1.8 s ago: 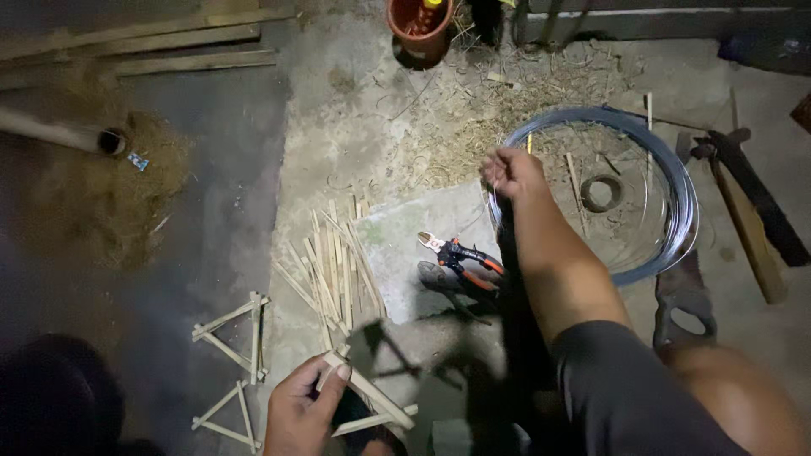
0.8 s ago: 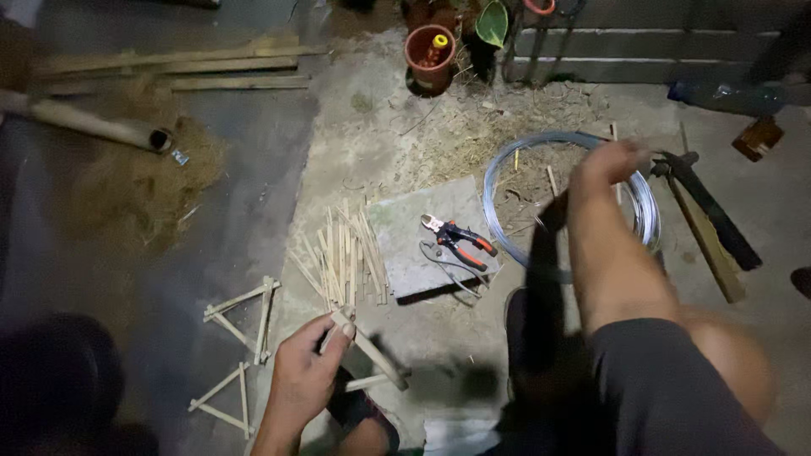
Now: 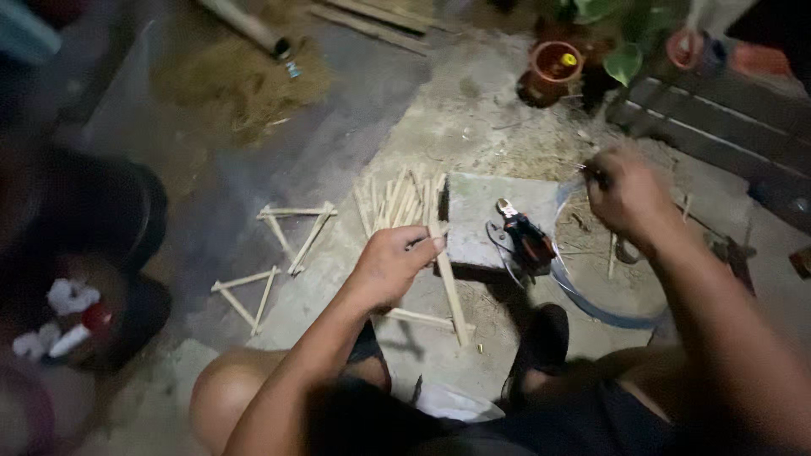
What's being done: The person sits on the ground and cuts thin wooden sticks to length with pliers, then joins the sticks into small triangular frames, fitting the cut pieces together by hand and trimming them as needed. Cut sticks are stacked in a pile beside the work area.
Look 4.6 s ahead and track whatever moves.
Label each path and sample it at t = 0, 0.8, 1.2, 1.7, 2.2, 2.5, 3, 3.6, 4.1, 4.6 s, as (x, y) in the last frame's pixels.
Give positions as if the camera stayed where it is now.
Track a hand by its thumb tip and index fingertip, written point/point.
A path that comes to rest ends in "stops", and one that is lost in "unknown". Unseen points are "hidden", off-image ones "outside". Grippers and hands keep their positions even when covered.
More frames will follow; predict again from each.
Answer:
triangular wooden stick frame: (437, 294) (438, 268) (459, 303) (459, 316) (419, 269) (423, 270) (424, 269) (436, 293) (450, 316) (447, 320)
short piece of thin wire: hidden (567, 254) (474, 249) (473, 257) (466, 290) (468, 291) (467, 290) (473, 247) (460, 264) (458, 270)
left hand: (440, 243)/(430, 256) (426, 232)/(433, 227) (455, 263)/(462, 251) (454, 263)/(452, 279) (398, 214)/(402, 237) (403, 215)/(408, 230) (403, 216)/(409, 230) (428, 243)/(426, 258) (450, 267)/(446, 277) (450, 272)/(445, 282)
right hand: (591, 184)/(588, 169) (487, 274)/(499, 288) (474, 251)/(472, 256) (480, 260)/(473, 237) (474, 301)/(461, 287) (474, 309)/(461, 289) (474, 315)/(457, 288) (488, 255)/(491, 261) (474, 268)/(494, 281) (478, 272)/(501, 283)

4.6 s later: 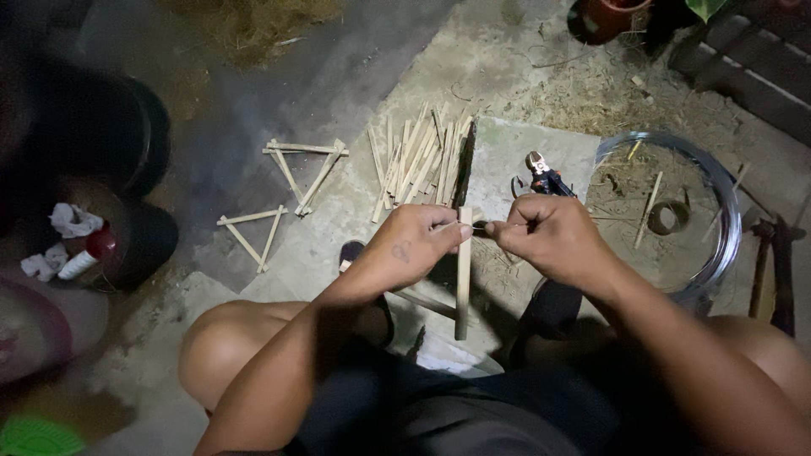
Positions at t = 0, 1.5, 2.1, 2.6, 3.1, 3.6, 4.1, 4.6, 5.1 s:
triangular wooden stick frame: (456, 279) (444, 295) (439, 288) (447, 289) (446, 291) (449, 312) (454, 323) (442, 288) (443, 284)
short piece of thin wire: (474, 227) hidden (485, 231) (487, 236) (485, 237) (490, 243) (486, 259) (472, 228) (480, 229)
left hand: (465, 229)/(458, 238) (478, 250)/(475, 245) (472, 238)/(467, 228) (472, 239)/(471, 232) (470, 238)/(474, 233) (477, 252)/(478, 251) (486, 275)/(474, 260) (469, 236)/(466, 232) (469, 236)/(466, 230)
right hand: (495, 231)/(519, 245) (478, 245)/(484, 237) (498, 250)/(491, 244) (508, 247)/(497, 243) (510, 255)/(499, 253) (495, 251)/(499, 253) (482, 244)/(480, 243) (488, 248)/(486, 238) (503, 242)/(495, 237)

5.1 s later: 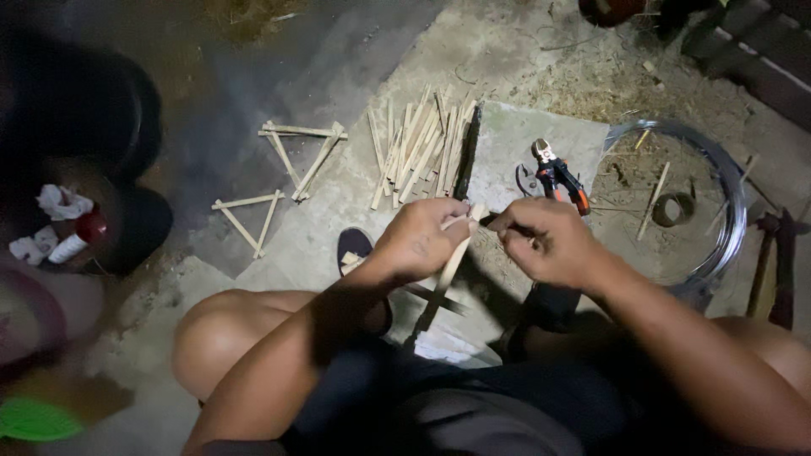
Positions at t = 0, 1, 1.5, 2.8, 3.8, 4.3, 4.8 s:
triangular wooden stick frame: (444, 274) (428, 284) (392, 258) (368, 253) (442, 261) stops
short piece of thin wire: (483, 219) hidden hidden (474, 200) (481, 185) (478, 199) (475, 205)
left hand: (471, 226)/(468, 219) (473, 232)/(465, 227) (468, 244)/(467, 238) (464, 212)/(457, 207) (476, 193)/(467, 186) (473, 205)/(466, 192) (466, 203)/(458, 187)
right hand: (505, 232)/(498, 228) (510, 235)/(478, 214) (509, 247)/(485, 234) (487, 199)/(494, 203) (490, 186)/(493, 188) (492, 202)/(493, 206) (491, 214)/(487, 214)

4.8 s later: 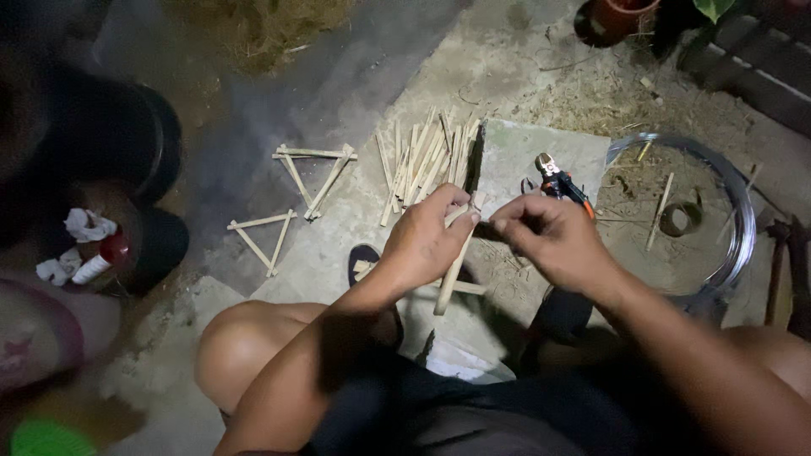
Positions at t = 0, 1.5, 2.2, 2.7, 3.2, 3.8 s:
triangular wooden stick frame: (449, 271) (386, 272) (442, 279) (451, 281) (445, 278) (440, 277)
left hand: (474, 216)/(465, 201) (475, 229)/(465, 224) (472, 218)/(465, 202) (473, 221)/(469, 208) stops

